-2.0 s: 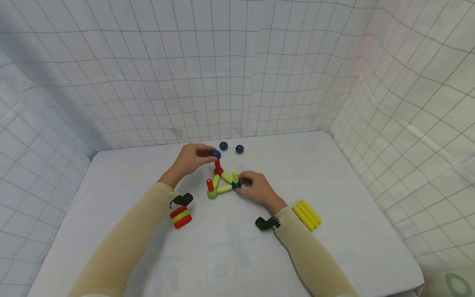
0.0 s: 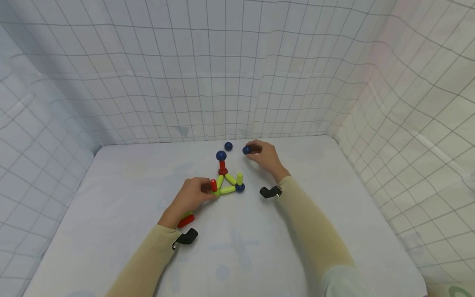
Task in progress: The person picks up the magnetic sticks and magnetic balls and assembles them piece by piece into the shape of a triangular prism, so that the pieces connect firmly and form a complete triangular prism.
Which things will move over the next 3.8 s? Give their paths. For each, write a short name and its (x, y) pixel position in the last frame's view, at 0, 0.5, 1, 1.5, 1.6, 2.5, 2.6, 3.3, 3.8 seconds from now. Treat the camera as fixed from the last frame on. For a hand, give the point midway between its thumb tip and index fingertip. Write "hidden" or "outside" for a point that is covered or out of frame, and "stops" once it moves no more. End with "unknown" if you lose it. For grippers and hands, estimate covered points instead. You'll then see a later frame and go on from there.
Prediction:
blue magnetic ball: (246, 149) (242, 162) (239, 170) stops
blue magnetic ball: (229, 146) (229, 146) (229, 146) (229, 146) (229, 146) (228, 146) (228, 146) (234, 134) (221, 159)
right hand: (238, 151) (235, 163) (231, 172) (234, 158) (234, 150) (221, 146) (221, 146) (227, 136) (216, 158)

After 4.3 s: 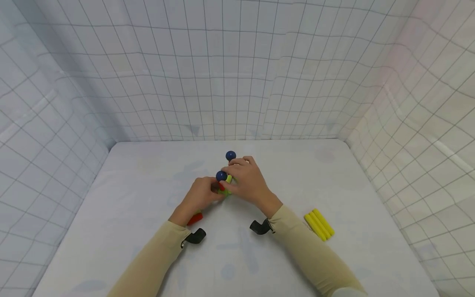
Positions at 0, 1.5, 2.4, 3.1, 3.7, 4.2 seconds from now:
long yellow magnetic stick: (324, 221) (324, 221) (319, 214) (263, 154) (234, 166) (237, 178)

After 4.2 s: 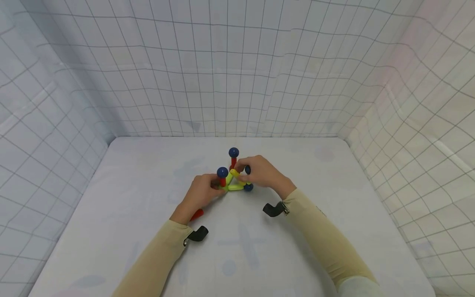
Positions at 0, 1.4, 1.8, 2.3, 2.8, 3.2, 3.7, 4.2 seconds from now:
short red magnetic stick: hidden hidden (193, 203) (196, 190) (235, 160) (236, 168) stops
left hand: (218, 187) (211, 184) (185, 202) (190, 191) (227, 163) (228, 170) (229, 173) (212, 165)
right hand: (229, 176) (247, 183) (245, 186) stops

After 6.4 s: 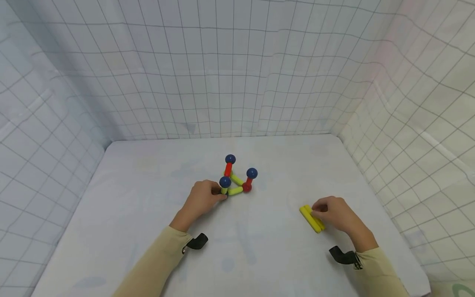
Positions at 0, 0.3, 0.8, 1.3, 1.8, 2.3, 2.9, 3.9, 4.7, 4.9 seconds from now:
blue magnetic ball: (252, 173) (252, 173) (249, 175) (249, 175) (249, 175) (249, 175) (249, 175) (237, 190) (227, 190) (227, 190)
blue magnetic ball: (225, 182) (222, 181) (221, 181) (221, 181) (221, 181) (221, 181) (221, 181) (221, 168) (229, 165) (228, 165)
blue magnetic ball: (230, 159) (230, 159) (230, 159) (230, 159) (230, 159) (230, 159) (230, 159) (248, 167) (252, 178) (252, 177)
long yellow magnetic stick: (314, 215) (314, 215) (306, 182) (244, 164) (236, 179) (232, 182) (233, 185) (228, 182) (229, 177) (229, 178)
short red magnetic stick: (228, 170) (227, 169) (226, 169) (226, 169) (226, 169) (226, 169) (226, 169) (235, 168) (240, 171) (240, 171)
left hand: (217, 194) (217, 193) (215, 193) (216, 193) (216, 193) (214, 194) (214, 195) (214, 182) (215, 192) (220, 202)
right hand: (304, 213) (305, 213) (297, 180) (238, 164) (227, 179) (225, 183) (229, 178) (230, 203) (282, 194) (296, 209)

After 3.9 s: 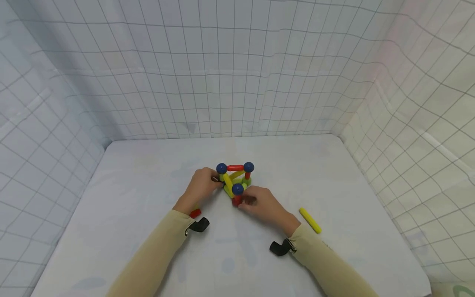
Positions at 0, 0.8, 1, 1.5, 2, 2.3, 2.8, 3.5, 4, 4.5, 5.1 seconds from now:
blue magnetic ball: (237, 190) (228, 190) (228, 190) (225, 185) stops
blue magnetic ball: (222, 168) (229, 165) (229, 165) (234, 162) stops
blue magnetic ball: (249, 167) (252, 178) stops
long yellow magnetic stick: (310, 220) (310, 220) (310, 220) (308, 220) (292, 177) (254, 163) (233, 187) (237, 185) (240, 189) stops
short lime-green magnetic stick: hidden hidden hidden hidden hidden hidden hidden (188, 210) (188, 210) (192, 207) (238, 176)
left hand: (214, 182) (215, 192) (220, 202) (221, 199) (219, 197) (220, 198) (218, 199) (218, 199) (187, 197) (184, 205) (231, 177)
right hand: (231, 203) (283, 194) (296, 209) (296, 218) (283, 180) (247, 165) (225, 186) (229, 181) (256, 174) (244, 194) (243, 195)

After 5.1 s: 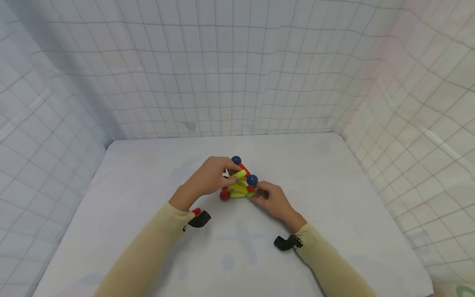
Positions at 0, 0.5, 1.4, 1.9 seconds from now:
left hand: (231, 177) (232, 181) (191, 206) unknown

